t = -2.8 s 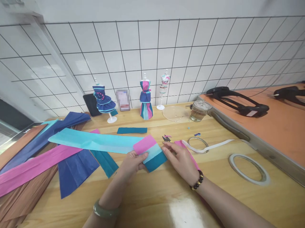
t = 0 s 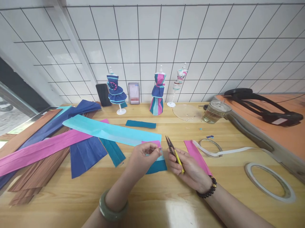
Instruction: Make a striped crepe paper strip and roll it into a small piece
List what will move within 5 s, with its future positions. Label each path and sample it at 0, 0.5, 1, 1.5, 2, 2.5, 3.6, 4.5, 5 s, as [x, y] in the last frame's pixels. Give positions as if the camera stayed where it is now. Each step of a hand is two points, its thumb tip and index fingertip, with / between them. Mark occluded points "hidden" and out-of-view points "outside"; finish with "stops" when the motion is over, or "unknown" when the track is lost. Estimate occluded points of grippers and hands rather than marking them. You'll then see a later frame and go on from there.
yellow and black thread snips: [174, 153] [180, 148] [179, 152] [180, 149] [179, 150] [177, 149] [179, 145] [172, 159] [164, 155]
thin pink and light blue paper sliver: [160, 149] [167, 158] [164, 157] [165, 152] [166, 154] [166, 154] [169, 150] [163, 153] hidden
left hand: [160, 150]/[161, 154] [168, 160]/[169, 167] [167, 153]/[166, 160] [164, 148]/[168, 156] [169, 157]/[165, 154] [168, 154]/[166, 155] [165, 156]/[172, 152] [164, 151]/[165, 158] [169, 155]/[167, 163]
right hand: [172, 148]/[168, 153] [171, 153]/[169, 158] [167, 157]/[166, 158] [170, 150]/[170, 154] [170, 152]/[168, 156] [169, 152]/[167, 156] [171, 150]/[172, 157] [169, 158]/[161, 154] [170, 158]/[166, 155]

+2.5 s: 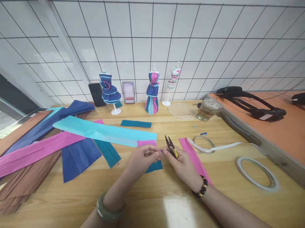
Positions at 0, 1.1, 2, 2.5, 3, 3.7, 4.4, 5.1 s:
yellow and black thread snips: [172, 148] [174, 144] [167, 158] [159, 154] [213, 125] [209, 134] [209, 133] [216, 126]
left hand: [163, 153]/[161, 154] [160, 154]/[167, 151] [159, 150]/[160, 157] [163, 154]/[162, 161] [162, 151]/[160, 149] [160, 151]/[158, 148] stops
right hand: [163, 151]/[162, 154] [165, 148]/[167, 155] [164, 157]/[156, 153] [165, 156]/[161, 154] [207, 131]/[207, 129] [209, 137]/[208, 134] [209, 136]/[208, 134] [209, 133]/[209, 132]

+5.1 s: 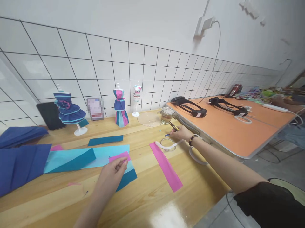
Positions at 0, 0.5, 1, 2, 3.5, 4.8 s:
yellow and black thread snips: [174, 127] [168, 130] [168, 129] [168, 130] [169, 128] [166, 135]
left hand: [128, 162]/[129, 160] [127, 161]/[129, 161] [127, 162]/[129, 162] [127, 162]/[130, 163] [126, 163]/[129, 161] [122, 162]/[126, 159]

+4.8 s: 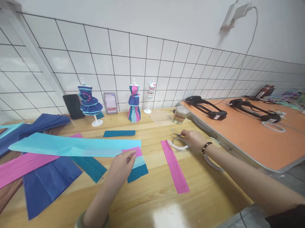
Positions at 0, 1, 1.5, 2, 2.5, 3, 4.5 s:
pink, light blue and teal striped crepe paper piece: [137, 164] [137, 164] [137, 164] [144, 160] [146, 164] [134, 152] [132, 149]
yellow and black thread snips: [179, 135] [183, 132] [182, 133] [182, 135] [182, 135] [179, 129] [154, 145]
thin pink and light blue paper sliver: hidden [120, 155] [122, 155] [124, 152] [127, 149] stops
left hand: [136, 156]/[139, 153] [124, 153]/[125, 149] [127, 152]/[130, 145] [133, 150]/[131, 142] [145, 156]/[143, 148] [136, 150]/[135, 147] [132, 146]/[131, 141]

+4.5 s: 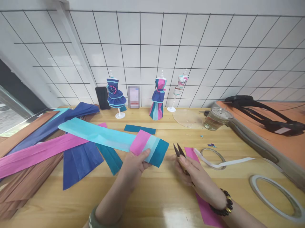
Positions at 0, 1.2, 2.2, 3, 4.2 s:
pink, light blue and teal striped crepe paper piece: [150, 149] [167, 160] [165, 168] [160, 170] [157, 170]
yellow and black thread snips: [182, 156] [193, 153] [196, 155] [190, 157] [183, 163]
left hand: [152, 148]/[151, 141] [159, 158]/[162, 152] [151, 163]/[155, 165] [155, 159]/[152, 156] [150, 154]/[150, 152]
right hand: [178, 155]/[172, 163] [180, 158]/[187, 160] [185, 167]/[185, 166] [178, 170]/[178, 165] [173, 177]/[168, 168]

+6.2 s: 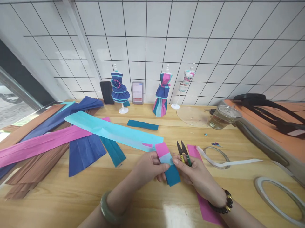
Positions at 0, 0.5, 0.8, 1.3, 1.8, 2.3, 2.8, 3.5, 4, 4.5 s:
pink, light blue and teal striped crepe paper piece: [167, 163] [170, 165] [173, 166] [173, 166] [171, 167] [174, 171] [165, 159] [164, 153] [159, 151] [149, 143]
yellow and black thread snips: [184, 155] [184, 155] [185, 154] [187, 155] [185, 156] [187, 154] [187, 151] [185, 159] [184, 159] [176, 171]
left hand: [172, 166]/[170, 166] [173, 164]/[171, 173] [173, 165]/[170, 174] [174, 163]/[174, 162] [175, 164]/[171, 169] [178, 170]/[175, 176] [169, 157]/[164, 164] [168, 154]/[163, 160] [162, 149]/[162, 151] [150, 143]/[150, 143]
right hand: [174, 159]/[174, 167] [174, 158]/[181, 169] [174, 158]/[181, 169] [175, 157]/[179, 167] [173, 158]/[173, 165] [175, 157]/[179, 165] [183, 152]/[174, 159] [172, 161]/[173, 167] [172, 161]/[173, 166] [176, 159]/[168, 176]

